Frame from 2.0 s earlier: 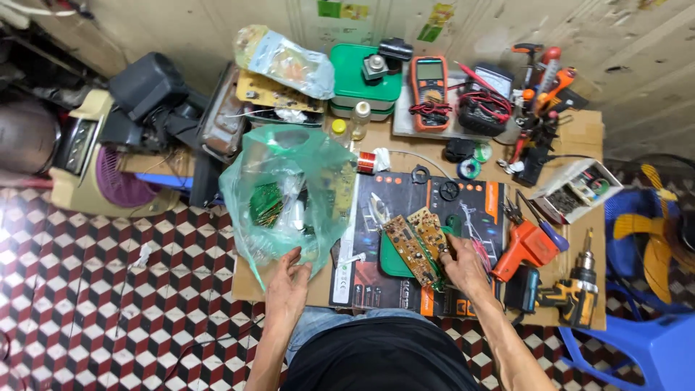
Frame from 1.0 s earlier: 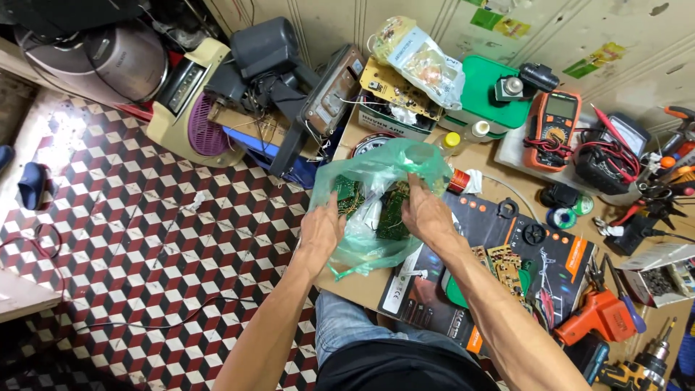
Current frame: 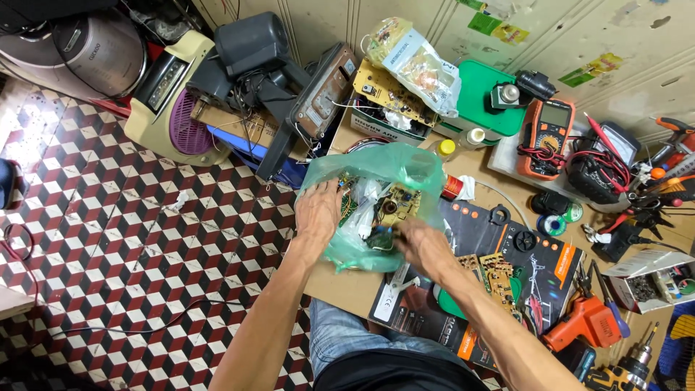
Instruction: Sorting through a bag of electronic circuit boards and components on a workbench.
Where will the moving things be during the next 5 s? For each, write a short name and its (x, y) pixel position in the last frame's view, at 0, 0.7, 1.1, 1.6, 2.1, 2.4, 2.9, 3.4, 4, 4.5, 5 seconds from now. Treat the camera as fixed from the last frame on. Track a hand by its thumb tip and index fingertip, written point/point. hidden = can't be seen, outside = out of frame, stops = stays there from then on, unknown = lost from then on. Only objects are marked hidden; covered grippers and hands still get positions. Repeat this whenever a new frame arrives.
green translucent plastic bag: (371, 204) (367, 216) (360, 214) (366, 217) (368, 211) (362, 207) (369, 215) (367, 210) (370, 204) (384, 202) (372, 204)
small clear bag of parts: (362, 209) (362, 209) (362, 209) (362, 209) (362, 209) (362, 209) (362, 209) (362, 209) (348, 228) (353, 216) (362, 199)
left hand: (341, 193)/(334, 180) (343, 211)/(332, 178) (325, 201)/(320, 175) (345, 223)/(334, 183) (331, 213)/(340, 177) (323, 206)/(333, 183) (322, 193)/(330, 180) (323, 200)/(327, 172) (327, 201)/(329, 168) (332, 200)/(331, 170) (358, 212)/(343, 171)
right hand: (399, 244)/(400, 229) (386, 281)/(379, 260) (397, 267)/(390, 244) (393, 262)/(386, 231) (400, 242)/(393, 215) (387, 226)/(379, 203) (323, 271)/(316, 238) (367, 201)/(362, 182) (354, 243)/(346, 230) (431, 195)/(442, 186) (442, 131)/(426, 135)

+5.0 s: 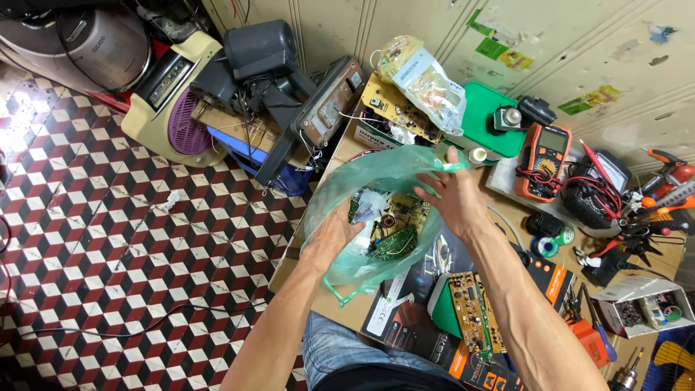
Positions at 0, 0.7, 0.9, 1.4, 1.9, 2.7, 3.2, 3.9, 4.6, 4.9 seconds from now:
translucent white glue stick: hidden hidden hidden hidden hidden (396, 249) (428, 276) (444, 274) (444, 282) (442, 297)
translucent white glue stick: (504, 219) (504, 219) (504, 219) (504, 219) (504, 219) (504, 219) (504, 219) (504, 219) (511, 210) (515, 280)
left hand: (363, 224)/(351, 183) (368, 223)/(358, 202) (357, 211)/(350, 193) (376, 230)/(377, 218) (385, 212)/(379, 208) (364, 237)/(360, 237) (400, 271)/(397, 263) (445, 269)/(442, 256) (441, 266)/(438, 256) (439, 276)/(439, 265)
right hand: (454, 150)/(435, 153) (453, 147)/(434, 154) (450, 148)/(432, 156) (443, 158)/(427, 153) (444, 166)/(433, 160) (504, 256)/(471, 246) (511, 292)/(499, 278) (525, 263)/(519, 257) (534, 245)/(542, 243) (524, 304)/(516, 300)

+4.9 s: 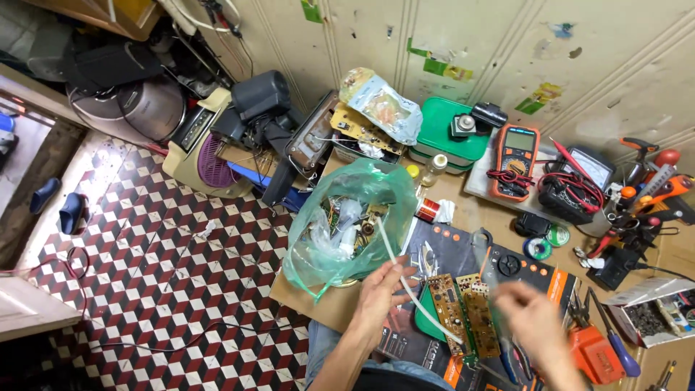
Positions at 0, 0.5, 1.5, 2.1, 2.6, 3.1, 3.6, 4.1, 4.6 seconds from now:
green translucent plastic bag: (347, 226) (347, 226) (344, 228) (351, 231) (343, 229) (342, 240) (341, 237) (346, 229) (357, 215)
translucent white glue stick: (406, 287) (333, 258) (352, 265) (385, 249) hidden hidden hidden hidden hidden
translucent white glue stick: (485, 272) (333, 279) hidden hidden hidden hidden hidden hidden hidden
large yellow circuit board with coil: (369, 226) (369, 226) (369, 226) (377, 227) (360, 232) (346, 249) (325, 228) (322, 95) (411, 77)
left hand: (397, 265)/(405, 258) (334, 242)/(346, 240) (372, 216)/(373, 216) (383, 222)/(386, 226) (382, 211)/(376, 203) (359, 243)/(362, 226) (324, 243)/(324, 232) (295, 114)/(308, 108) (401, 83)/(403, 81)
right hand: (497, 295)/(491, 293) (370, 272)/(368, 265) (373, 293)/(378, 295) (378, 308)/(383, 311) (370, 297)/(377, 291) (383, 235)/(408, 201) (410, 196)/(407, 193) (416, 223)/(411, 221) (411, 227)/(407, 225)

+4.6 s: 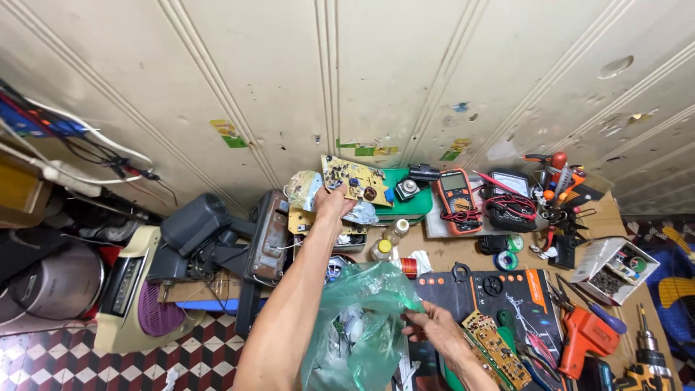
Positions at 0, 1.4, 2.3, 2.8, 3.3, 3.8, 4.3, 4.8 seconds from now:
green translucent plastic bag: (358, 326) (345, 321) (345, 321) (345, 321) (345, 321) (361, 334) (356, 340) (355, 340)
large yellow circuit board with coil: (356, 180) (362, 182) (368, 176) (359, 208) (331, 217) stops
light blue printed plastic pouch: (320, 195) (328, 200) (306, 181) (295, 193) (347, 182) stops
left hand: (345, 184)/(343, 181) (317, 195)/(316, 200) (279, 185)/(278, 187) (264, 200)/(264, 196) (309, 243)/(284, 230) (322, 357)/(301, 320) (313, 368)/(291, 329) (296, 382)/(275, 342)
right hand: (409, 313)/(403, 311) (397, 210)/(389, 214) (395, 209)/(390, 205) (359, 230)/(354, 230) (367, 335)/(360, 330) (410, 347)/(415, 335) (392, 367)/(380, 330) (398, 365)/(380, 327)

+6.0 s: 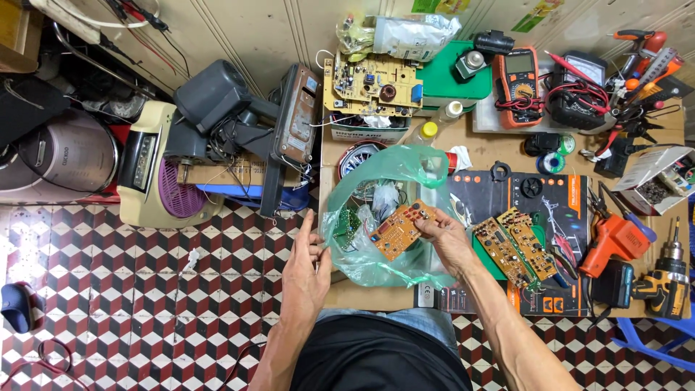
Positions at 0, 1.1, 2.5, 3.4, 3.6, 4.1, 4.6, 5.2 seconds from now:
small orange circuit board with red LEDs: (402, 229) (401, 232) (395, 246) (402, 250) (404, 251) (408, 251) (398, 239) (397, 241)
left hand: (327, 252)/(306, 212) (332, 254)/(316, 213) (389, 258)/(385, 244) (395, 261)/(392, 247) (396, 262)/(393, 247) (402, 263)/(397, 247) (387, 248)/(387, 239) (380, 246)/(387, 242)
right hand: (418, 222)/(415, 208) (418, 221)/(412, 206) (419, 230)/(404, 227) (415, 244)/(408, 234) (410, 246)/(406, 232) (406, 245)/(403, 241) (418, 254)/(407, 250) (410, 268)/(405, 253)

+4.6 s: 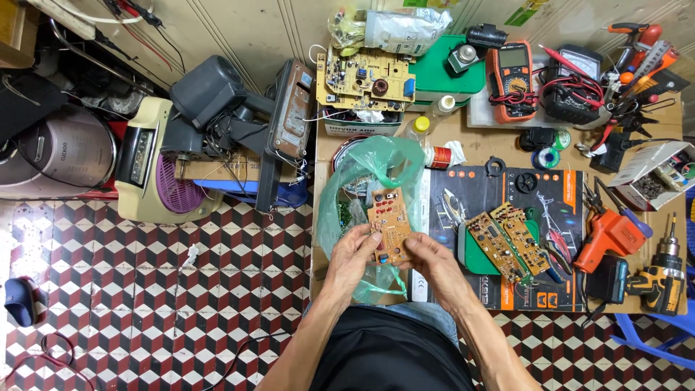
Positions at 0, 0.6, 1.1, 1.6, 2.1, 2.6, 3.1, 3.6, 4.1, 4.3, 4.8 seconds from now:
left hand: (378, 236)/(379, 227) (372, 233)/(380, 231) (367, 232)/(375, 231) (381, 243)/(371, 226) (381, 244)/(373, 225) (379, 244)/(377, 225) (375, 244)/(376, 225) (369, 242)/(374, 227) (381, 249)/(384, 234) (385, 247)/(385, 232) (387, 244)/(388, 239)
right hand: (409, 241)/(399, 239) (402, 255)/(397, 242) (409, 252)/(394, 240) (410, 252)/(397, 239) (409, 251)/(396, 240) (409, 251)/(395, 239) (411, 252)/(399, 240) (411, 250)/(400, 238) (415, 251)/(402, 239) (415, 250)/(403, 237) (409, 249)/(405, 234)

